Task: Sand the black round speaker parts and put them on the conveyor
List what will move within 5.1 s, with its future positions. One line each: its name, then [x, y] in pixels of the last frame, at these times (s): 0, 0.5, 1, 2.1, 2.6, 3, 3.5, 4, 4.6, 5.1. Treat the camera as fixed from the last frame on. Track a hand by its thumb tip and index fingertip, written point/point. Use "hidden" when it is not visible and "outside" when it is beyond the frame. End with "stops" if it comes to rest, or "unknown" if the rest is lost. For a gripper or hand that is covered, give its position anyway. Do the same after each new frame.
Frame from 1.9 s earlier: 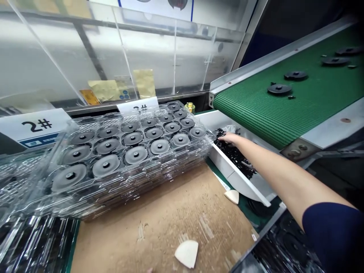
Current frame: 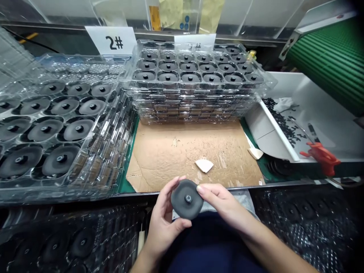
black round speaker part: [187, 199] [173, 187] [165, 171] [183, 159] [201, 168] [233, 206] [222, 191] [205, 180] hidden hidden
white wedge-shaped sanding sponge: [204, 165] [204, 165] [201, 164] [176, 158] [215, 169] [214, 170] [213, 170] [208, 189] [177, 177] [183, 196]
left hand: [189, 222]/[177, 181] [175, 201]/[160, 175] [158, 175]/[159, 162] [182, 164]/[178, 153] [199, 171]/[191, 156] [223, 182]/[233, 191] [216, 189]/[219, 176] [205, 188]/[197, 168] [190, 198]/[188, 177] unknown
right hand: [197, 187]/[195, 207] [177, 187]/[176, 206] [203, 168]/[201, 157] [192, 161]/[178, 153] [225, 171]/[210, 163] [231, 189]/[219, 187] [216, 175]/[211, 165] [224, 194]/[213, 185] [205, 202]/[189, 191] [209, 200]/[190, 198]

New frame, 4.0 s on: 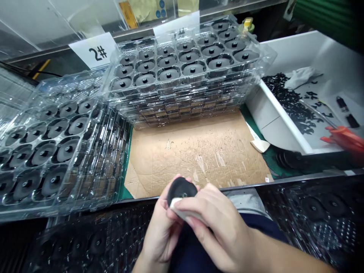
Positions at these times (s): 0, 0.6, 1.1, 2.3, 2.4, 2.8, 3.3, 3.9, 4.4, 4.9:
black round speaker part: [182, 193] hidden hidden [168, 202] [169, 219] [168, 213] [157, 189] [152, 190] [164, 187] [154, 192]
white wedge-shaped sanding sponge: [178, 206] [125, 208] [123, 238] hidden [139, 222] [187, 176] [107, 216] [178, 165] [133, 159] [183, 186]
left hand: [176, 205]/[178, 177] [159, 217]/[166, 189] unknown
right hand: [193, 214]/[177, 205] [160, 230]/[145, 216] [168, 227]/[147, 224] [163, 247]/[138, 246] [178, 208]/[157, 210] [196, 180]/[186, 170] [155, 222]/[138, 207] [189, 168]/[180, 162] [170, 178]/[151, 172] [200, 194]/[189, 179]

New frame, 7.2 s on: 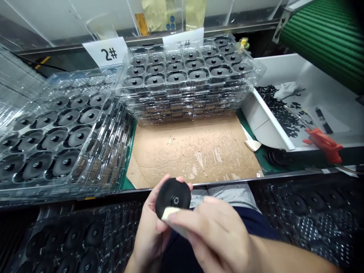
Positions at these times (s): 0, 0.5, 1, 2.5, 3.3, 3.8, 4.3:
black round speaker part: [173, 199] [177, 204] [180, 210] [170, 191] [187, 216] [186, 209] [184, 203]
white wedge-shaped sanding sponge: [171, 215] [181, 181] [163, 180] [186, 160] stops
right hand: [183, 222]/[163, 211] [199, 207]/[181, 189] [178, 191]/[162, 180] [214, 210]/[203, 205] [200, 226]/[191, 209] [198, 221]/[199, 212] [212, 201]/[211, 213]

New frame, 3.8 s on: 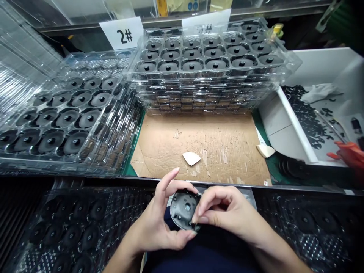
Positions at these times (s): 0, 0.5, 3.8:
black round speaker part: [186, 210] [185, 203] hidden
left hand: [194, 237]/[177, 172] [190, 228]/[169, 172] unknown
right hand: [197, 224]/[199, 216] [214, 206]/[212, 218] outside

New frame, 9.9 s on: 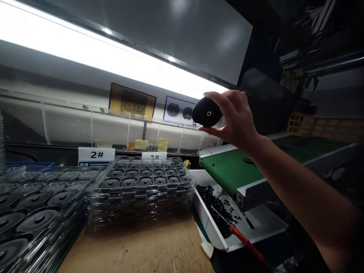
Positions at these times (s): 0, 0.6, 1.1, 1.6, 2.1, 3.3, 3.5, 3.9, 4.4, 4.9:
white wedge-shaped sanding sponge: hidden outside outside outside [130, 258] outside [145, 265] outside outside outside
black round speaker part: [207, 112] outside outside outside [140, 267] outside outside outside outside outside
right hand: [201, 126]/[206, 102] outside outside outside [141, 265]/[134, 250] outside outside/[143, 268] outside outside outside

